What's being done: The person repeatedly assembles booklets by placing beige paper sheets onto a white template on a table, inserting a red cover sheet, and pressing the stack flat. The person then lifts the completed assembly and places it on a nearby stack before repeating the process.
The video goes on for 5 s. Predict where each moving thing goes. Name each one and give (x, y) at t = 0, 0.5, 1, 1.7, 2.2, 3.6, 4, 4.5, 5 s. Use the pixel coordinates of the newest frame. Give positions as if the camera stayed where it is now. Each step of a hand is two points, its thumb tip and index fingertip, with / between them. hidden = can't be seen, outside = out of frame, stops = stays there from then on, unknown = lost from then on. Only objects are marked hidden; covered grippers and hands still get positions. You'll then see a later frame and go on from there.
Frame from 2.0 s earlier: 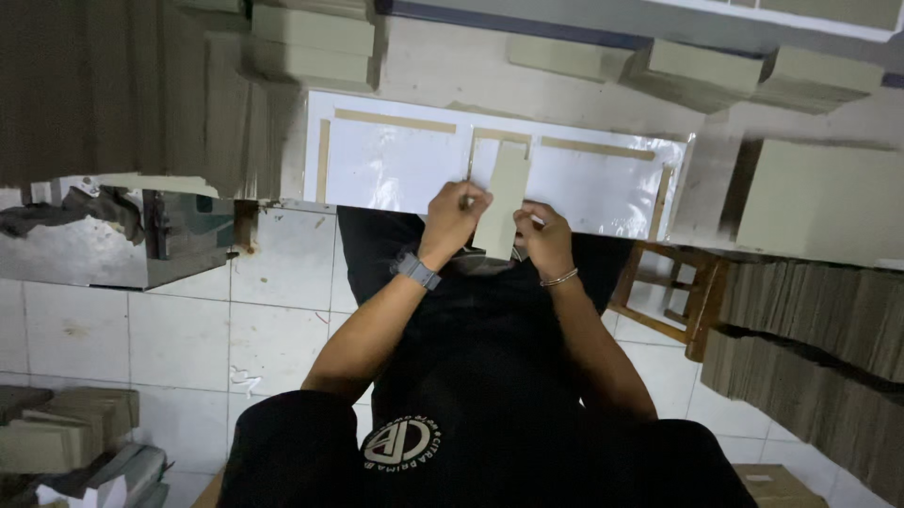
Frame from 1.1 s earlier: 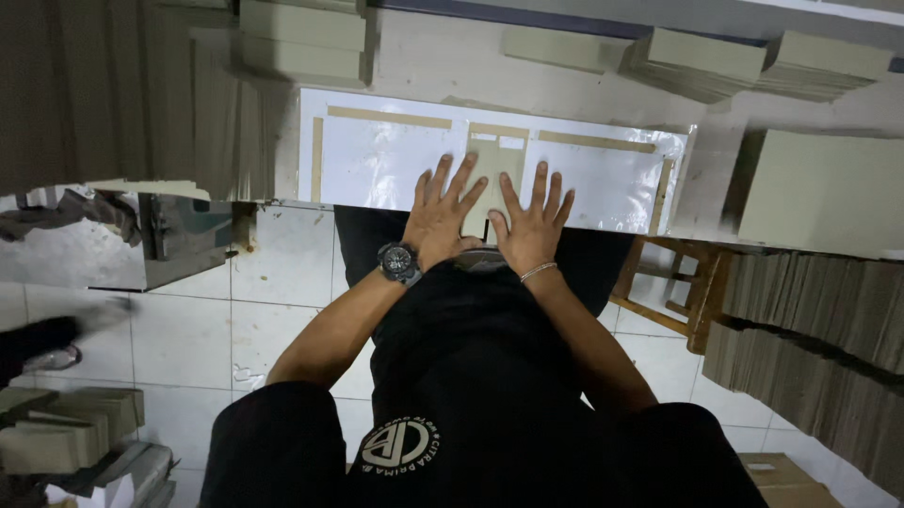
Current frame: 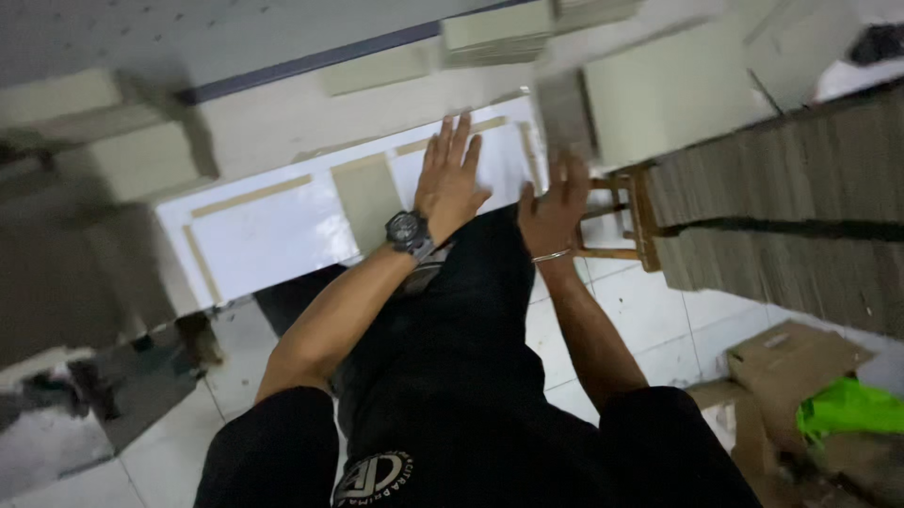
large beige cardboard panel: (672, 90) (680, 87) (701, 113) (742, 189) (782, 191) (474, 174) (467, 178) (458, 179) (458, 179)
large beige cardboard panel: hidden hidden hidden (681, 89) (696, 76) (281, 245) (287, 243) (285, 243) (278, 239)
left hand: (487, 192)/(477, 139) (569, 96)/(603, 56) (676, 173)/(669, 103) (640, 144)/(649, 115) (646, 95)/(677, 74) (239, 302)/(269, 279) (244, 302)/(271, 277) (248, 300)/(270, 276) (252, 288)/(268, 267)
right hand: (526, 183)/(555, 153) (660, 156)/(657, 115) (720, 182)/(760, 170) (743, 217)/(778, 221) (771, 246)/(821, 231) (510, 192)/(510, 198) (487, 229)/(493, 216) (322, 252)/(320, 204) (319, 243)/(312, 196)

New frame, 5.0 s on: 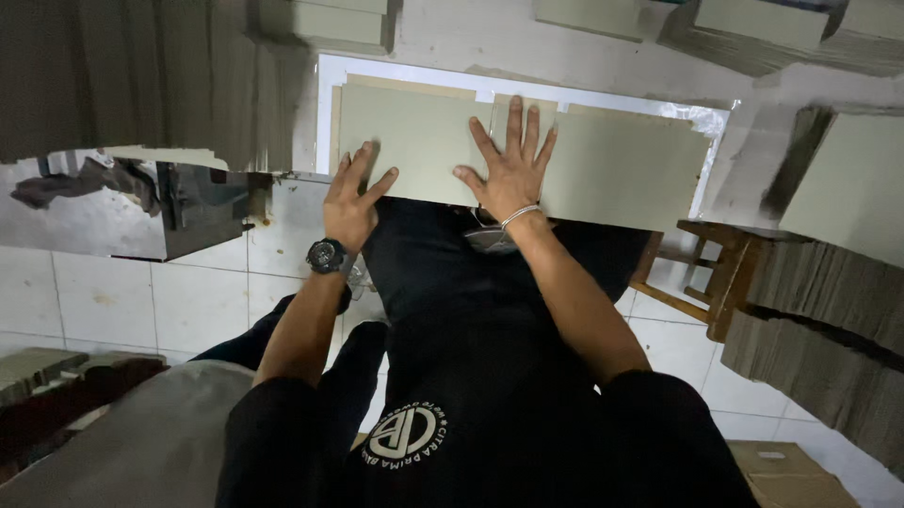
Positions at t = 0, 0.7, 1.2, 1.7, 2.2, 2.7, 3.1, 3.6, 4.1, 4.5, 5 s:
large beige cardboard panel: (624, 172) (625, 169) (606, 173) (606, 173) (606, 173) (606, 173) (606, 173) (606, 173) hidden hidden hidden
red cover sheet with white back: outside outside outside outside outside outside (668, 45) (638, 128) (508, 191) (505, 172) (510, 168)
left hand: (372, 182)/(398, 170) (462, 141)/(474, 121) (460, 141)/(471, 120) (458, 135)/(471, 119) (452, 131)/(464, 117) (560, 2)/outside (497, 6)/outside (385, 58)/(368, 31) (346, 124)/(324, 120) (348, 113)/(329, 107) (344, 115)/(330, 108)
right hand: (454, 170)/(471, 120) (568, 164)/(593, 138) (542, 20)/outside outside outside (702, 38)/(668, 31) outside outside (720, 190)/(721, 176) (714, 177)/(713, 165) (713, 169)/(716, 158)

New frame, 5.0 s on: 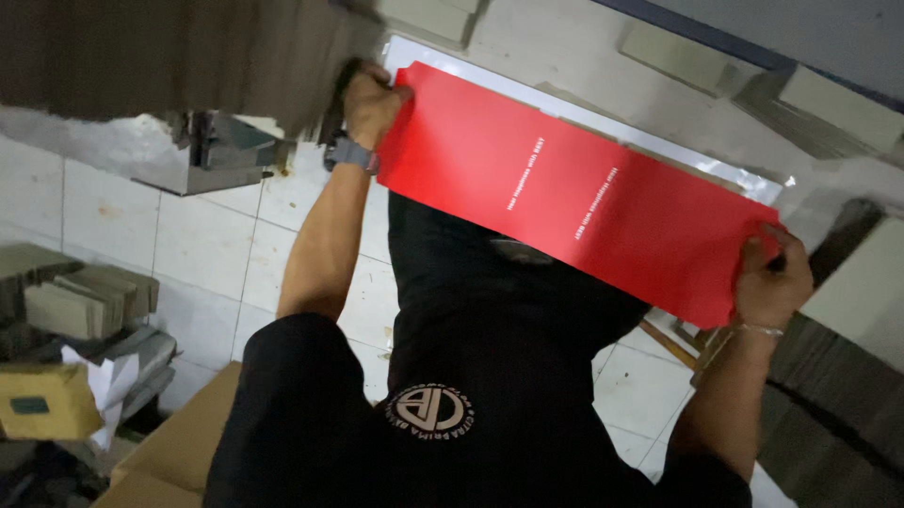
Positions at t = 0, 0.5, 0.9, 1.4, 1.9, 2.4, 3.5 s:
left hand: (403, 93)/(390, 82) (409, 91)/(388, 84) (406, 91)/(389, 84) (402, 92)/(383, 84) (489, 115)/(474, 66) (490, 116)/(478, 67) (491, 117)/(482, 69)
right hand: (762, 235)/(769, 225) (741, 226)/(756, 210) (747, 222)/(762, 201) (742, 207)/(748, 198) (749, 224)/(805, 183) (499, 153)/(537, 112) (532, 157)/(576, 123)

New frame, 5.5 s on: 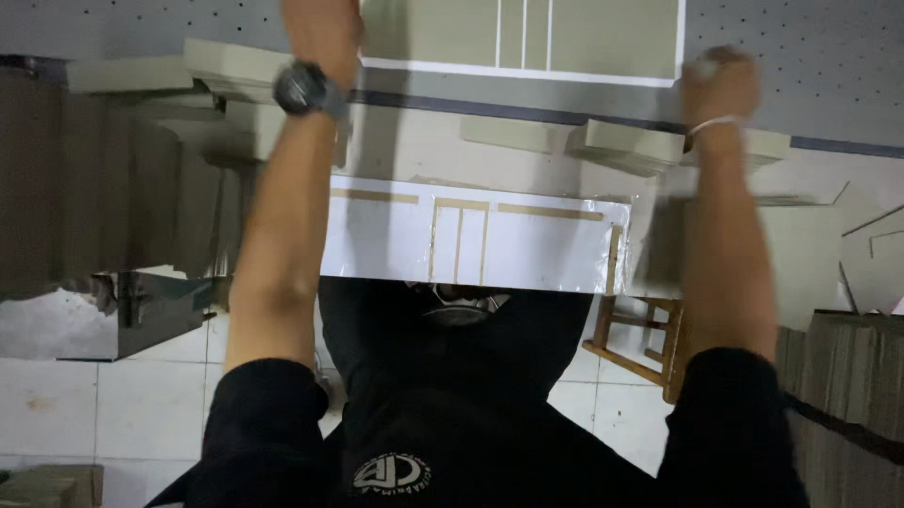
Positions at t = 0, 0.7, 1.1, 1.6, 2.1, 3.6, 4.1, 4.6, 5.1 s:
narrow beige cardboard strip: (511, 28) (537, 53) stops
narrow beige cardboard strip: (537, 30) (563, 53) stops
large beige cardboard panel: (614, 35) (644, 52) stops
large beige cardboard panel: (429, 28) (452, 57) stops
red cover sheet with white back: (520, 42) (892, 78) stops
narrow beige cardboard strip: (508, 134) (505, 117) (506, 106) (504, 112) (552, 213) (472, 233) (473, 263) (468, 265) (472, 250)
narrow beige cardboard strip: hidden hidden hidden hidden (516, 140) (459, 240) (441, 260) (440, 263) (447, 250)
right hand: (691, 59)/(708, 52) (512, 134)/(520, 113) (513, 128)/(522, 100) (509, 136)/(520, 105) (544, 206)/(573, 185) (475, 229)/(478, 222) (484, 260)/(491, 268) (469, 261)/(481, 231) (472, 245)/(484, 214)

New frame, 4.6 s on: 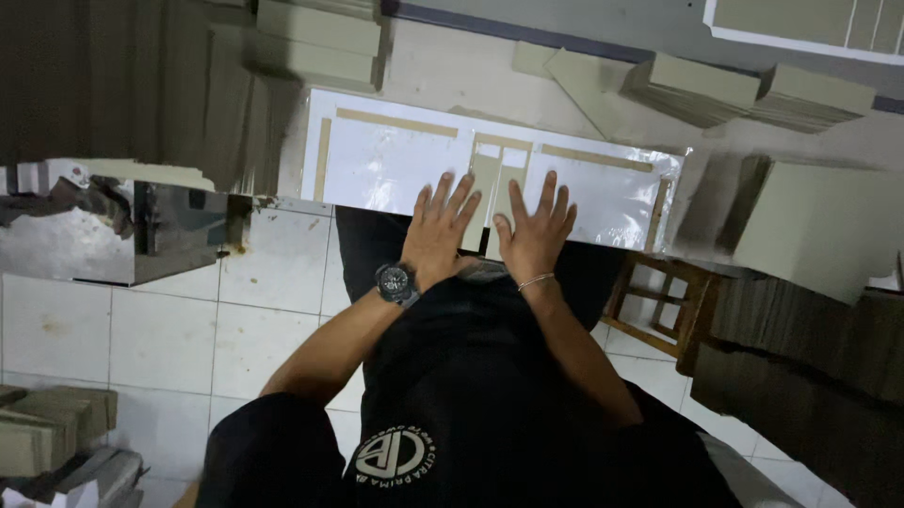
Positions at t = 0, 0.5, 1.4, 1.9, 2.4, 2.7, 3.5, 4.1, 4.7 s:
narrow beige cardboard strip: (504, 210) (508, 195) (513, 188) stops
narrow beige cardboard strip: (479, 202) (484, 190) stops
large beige cardboard panel: (819, 229) (819, 229) (819, 229) (829, 233) (679, 202) (589, 197) (385, 184) (395, 180) (399, 176)
large beige cardboard panel: hidden hidden hidden hidden (700, 208) (610, 207) (603, 216) (595, 208) (591, 204)
left hand: (479, 260)/(481, 191) (475, 244)/(484, 181) (514, 220)/(500, 172) (578, 227)/(576, 193) (635, 195)/(636, 130) (549, 164)/(542, 144) (365, 215)/(361, 226) (377, 212)/(372, 218) (381, 208)/(377, 221)
right hand: (498, 213)/(514, 182) (502, 196)/(517, 164) (711, 236)/(756, 211) (733, 271)/(783, 235) (785, 232)/(783, 205) (654, 212)/(643, 216) (590, 247)/(603, 236) (604, 248)/(592, 263) (449, 198)/(463, 159)

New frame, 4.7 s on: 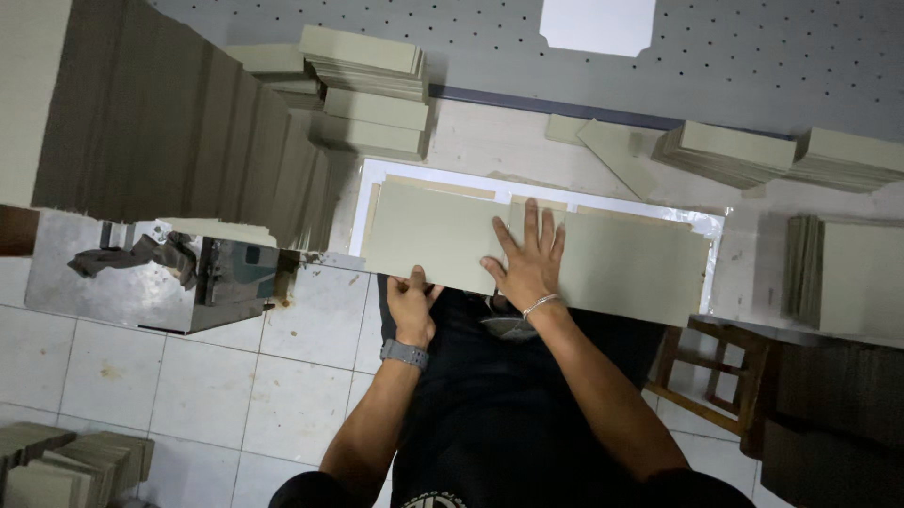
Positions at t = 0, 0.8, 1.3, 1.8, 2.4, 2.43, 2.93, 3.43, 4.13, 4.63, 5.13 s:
red cover sheet with white back: (597, 23) (597, 23) (597, 23) outside outside outside outside outside hidden (706, 168) (537, 287)
left hand: (418, 267)/(413, 279) (417, 264)/(398, 276) (488, 225)/(476, 201) (492, 222)/(478, 201) (488, 221)/(476, 200) (488, 221)/(476, 201) (487, 220)/(476, 200) (488, 222)/(474, 203) (536, 172)/(551, 111) (474, 157)/(482, 126) (400, 211)/(387, 198)
right hand: (482, 258)/(496, 222) (496, 248)/(505, 210) (592, 153)/(630, 113) (614, 54)/(668, 23) (688, 49)/outside (687, 54)/outside (703, 62)/outside (640, 15)/outside (766, 218)/(779, 209) unknown

